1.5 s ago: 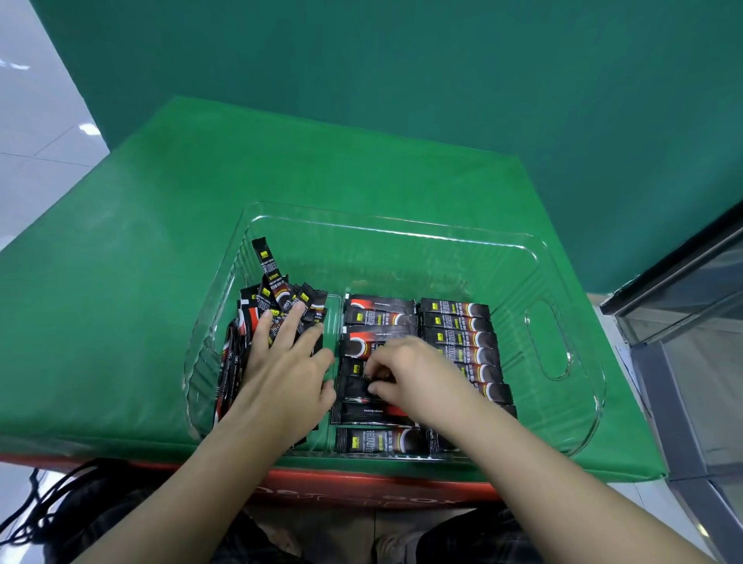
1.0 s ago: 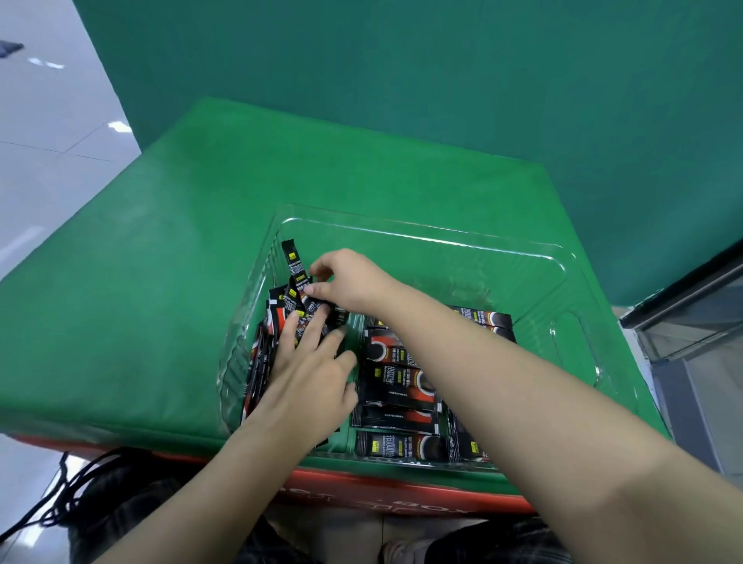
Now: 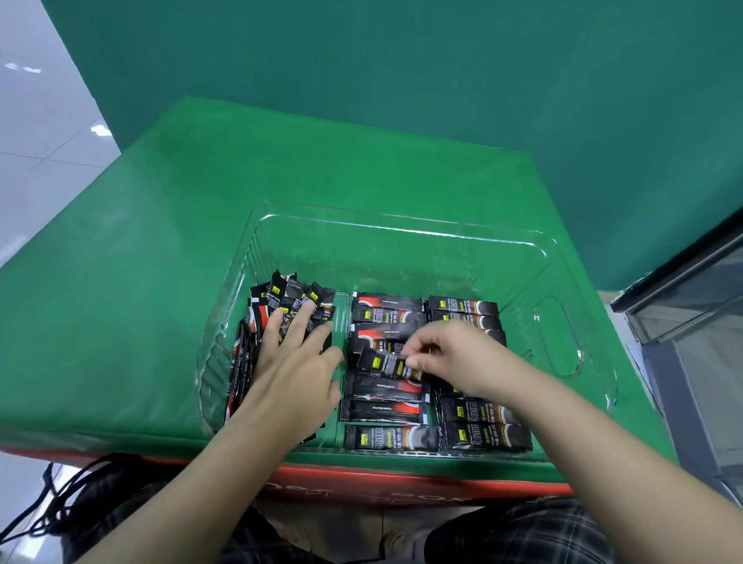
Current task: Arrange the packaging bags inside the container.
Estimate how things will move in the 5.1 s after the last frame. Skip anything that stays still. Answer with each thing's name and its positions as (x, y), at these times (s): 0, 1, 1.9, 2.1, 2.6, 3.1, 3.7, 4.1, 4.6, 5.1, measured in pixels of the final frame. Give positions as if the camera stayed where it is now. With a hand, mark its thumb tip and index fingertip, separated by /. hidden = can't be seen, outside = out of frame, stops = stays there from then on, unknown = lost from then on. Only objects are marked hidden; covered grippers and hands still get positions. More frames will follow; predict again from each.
black coffee sachet with yellow label: (389, 365) (367, 408) (389, 409) stops
black coffee sachet with cup print: hidden hidden hidden (303, 304) (304, 302) (379, 334) (391, 435) stops
left hand: (337, 372)/(338, 350) (321, 389)/(329, 365) (338, 367)/(347, 337) (339, 367)/(346, 339) (318, 403)/(325, 378) (337, 368)/(343, 337) (340, 368)/(347, 337) (336, 365)/(347, 333) stops
right hand: (402, 360)/(398, 359) (356, 413)/(356, 383) (379, 384)/(356, 371) (358, 313)/(347, 301) (323, 284)/(324, 284) (418, 314)/(401, 317) (390, 403)/(382, 406) (361, 391)/(330, 401) (374, 329)/(353, 329) (371, 336)/(360, 321)

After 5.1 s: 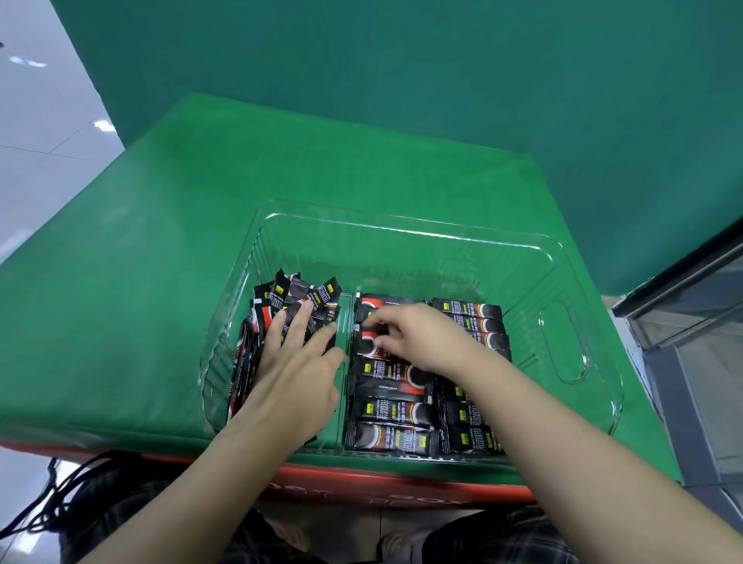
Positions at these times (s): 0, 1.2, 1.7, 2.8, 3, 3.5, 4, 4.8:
black coffee sachet with cup print: (323, 294) (323, 294) (323, 294) (335, 280) (386, 293) (379, 299) (389, 299) (389, 299)
left hand: (336, 365)/(350, 336) (336, 363)/(349, 338) (334, 364)/(347, 339) (318, 399)/(328, 377) (332, 366)/(346, 338) (332, 371)/(343, 345) (319, 404)/(328, 378) (322, 403)/(330, 381)
right hand: (374, 337)/(362, 321) (382, 355)/(369, 335) (393, 342)/(382, 325) (364, 273)/(363, 273) (413, 283)/(410, 285) (393, 307)/(387, 300) (332, 307)/(326, 286) (333, 267)/(331, 272)

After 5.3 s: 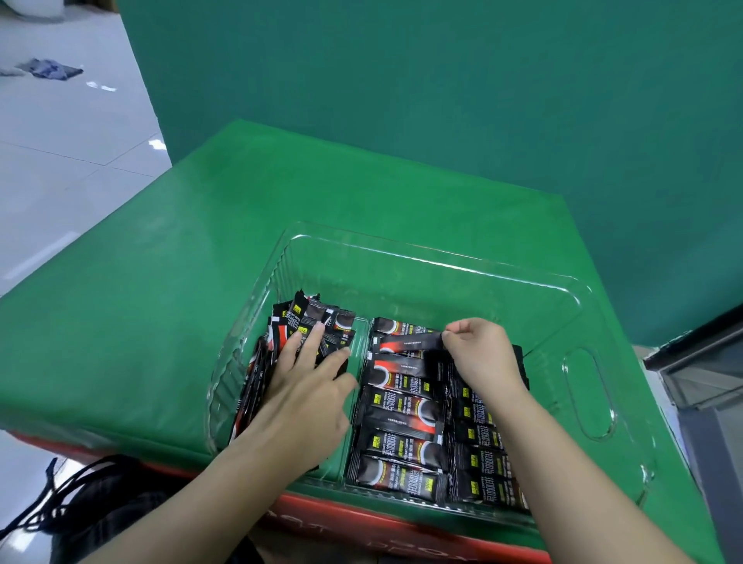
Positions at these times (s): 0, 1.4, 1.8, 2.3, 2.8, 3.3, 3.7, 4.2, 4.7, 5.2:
black and red coffee sachet: (409, 342) (393, 345) stops
left hand: (343, 394)/(361, 368) (348, 391)/(362, 364) (347, 391)/(361, 366) (327, 428)/(339, 405) (328, 425)/(337, 407) (337, 402)/(350, 380) (331, 411)/(342, 392) (338, 400)/(350, 380) (334, 409)/(345, 391) (344, 401)/(359, 375)
right hand: (446, 330)/(444, 329) (401, 345)/(404, 335) (399, 344)/(397, 336) (396, 381)/(393, 356) (399, 375)/(395, 352) (400, 380)/(395, 362) (397, 362)/(393, 344) (401, 356)/(401, 345) (405, 350)/(406, 353) (404, 350)/(406, 349)

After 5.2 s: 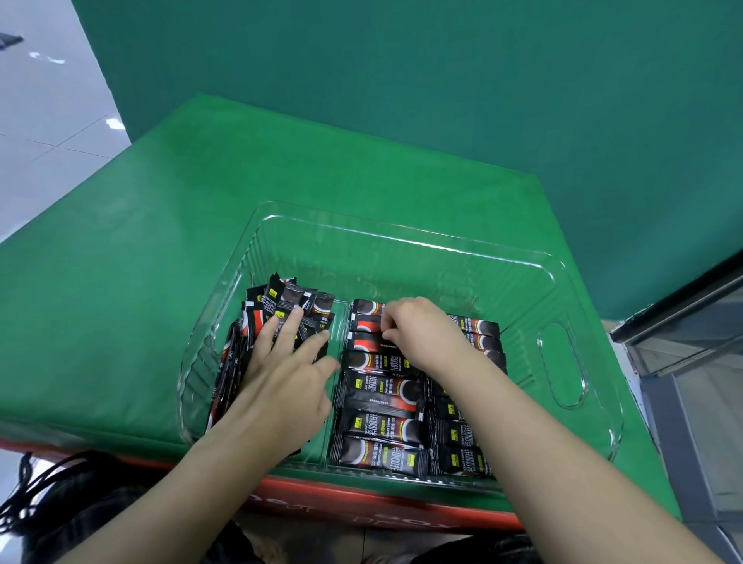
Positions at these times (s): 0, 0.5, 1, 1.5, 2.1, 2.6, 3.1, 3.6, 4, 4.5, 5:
black coffee sachet with yellow label: (322, 306) (322, 306) (322, 306) (322, 306) (316, 304) (373, 314) (375, 341) (369, 347) (390, 323) (380, 338) (353, 339)
left hand: (324, 384)/(339, 358) (327, 374)/(343, 344) (316, 395)/(330, 370) (310, 410)/(322, 385) (309, 406)/(319, 384) (327, 376)/(338, 349) (330, 372)/(343, 342) (330, 374)/(343, 344) (329, 374)/(344, 345) (311, 406)/(320, 385) (308, 410)/(318, 386)
right hand: (384, 331)/(385, 330) (368, 344)/(372, 329) (370, 344)/(374, 329) (359, 356)/(361, 342) (322, 304)/(327, 295) (396, 309)/(396, 314) (380, 345)/(385, 320) (379, 345)/(383, 342) (403, 323)/(407, 323) (400, 333)/(398, 332) (363, 335)/(338, 317)

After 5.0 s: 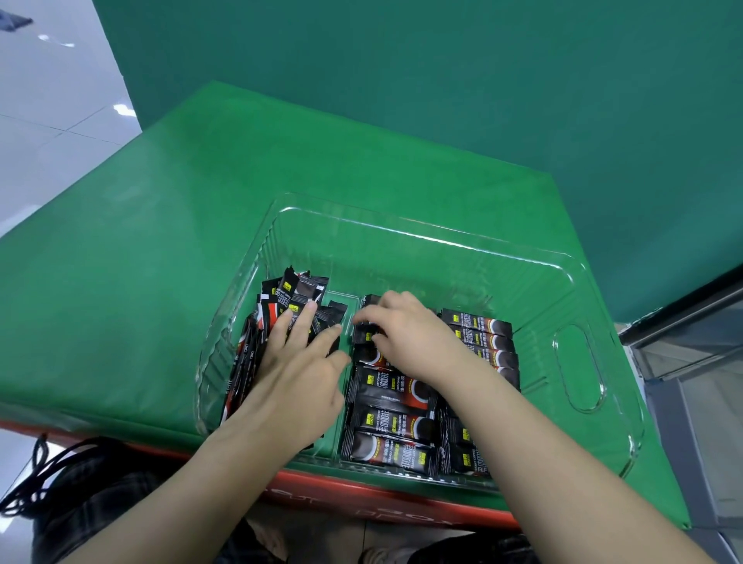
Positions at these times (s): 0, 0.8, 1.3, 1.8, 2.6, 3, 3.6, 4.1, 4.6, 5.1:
black coffee sachet with yellow label: (366, 335) (381, 337) (378, 335) (384, 362) (381, 364) (380, 341) (358, 337) (364, 339) (372, 339) (382, 346)
left hand: (319, 404)/(330, 380) (334, 379)/(343, 354) (328, 393)/(338, 368) (341, 371)/(358, 337) (341, 373)/(360, 345) (342, 374)/(359, 348) (333, 391)/(346, 366) (346, 372)/(358, 343) (336, 386)/(348, 361) (325, 405)/(337, 383)
right hand: (376, 331)/(351, 312) (388, 343)/(383, 317) (386, 336)/(392, 331) (388, 350)/(382, 344) (382, 367)/(379, 343) (385, 338)/(378, 312) (374, 342)/(357, 334) (382, 339)/(375, 320) (384, 343)/(382, 326) (324, 294)/(324, 275)

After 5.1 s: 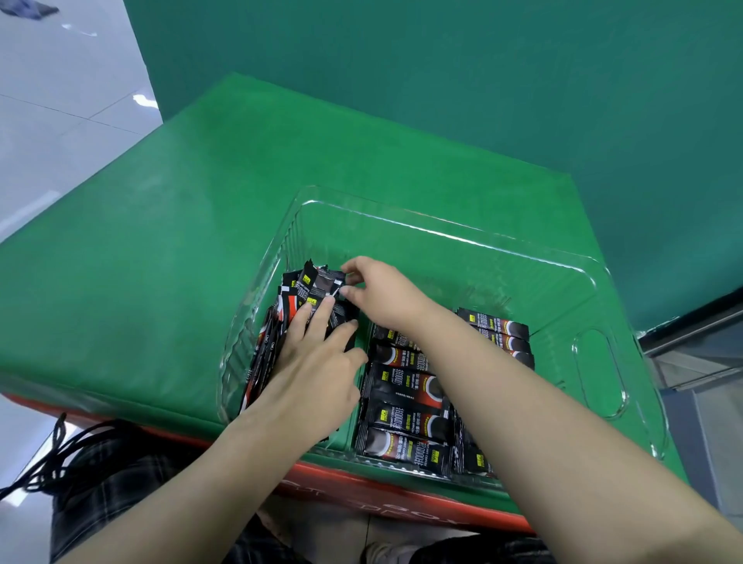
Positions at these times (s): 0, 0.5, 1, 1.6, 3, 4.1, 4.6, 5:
black and red coffee sachet: (327, 284) (323, 275) (367, 270) (426, 309) (414, 381) (407, 384) stops
left hand: (339, 399)/(351, 377) (339, 393)/(352, 373) (338, 394)/(351, 371) (357, 364)/(372, 338) (360, 362)/(375, 337) (350, 372)/(360, 363) (354, 370)/(364, 357) (361, 363)/(370, 348)
right hand: (341, 288)/(342, 269) (338, 283)/(335, 283) (385, 264)/(388, 244) (457, 315)/(463, 323) (441, 372)/(450, 353) (402, 424)/(411, 401) (384, 424)/(395, 399) (399, 348)/(400, 339)

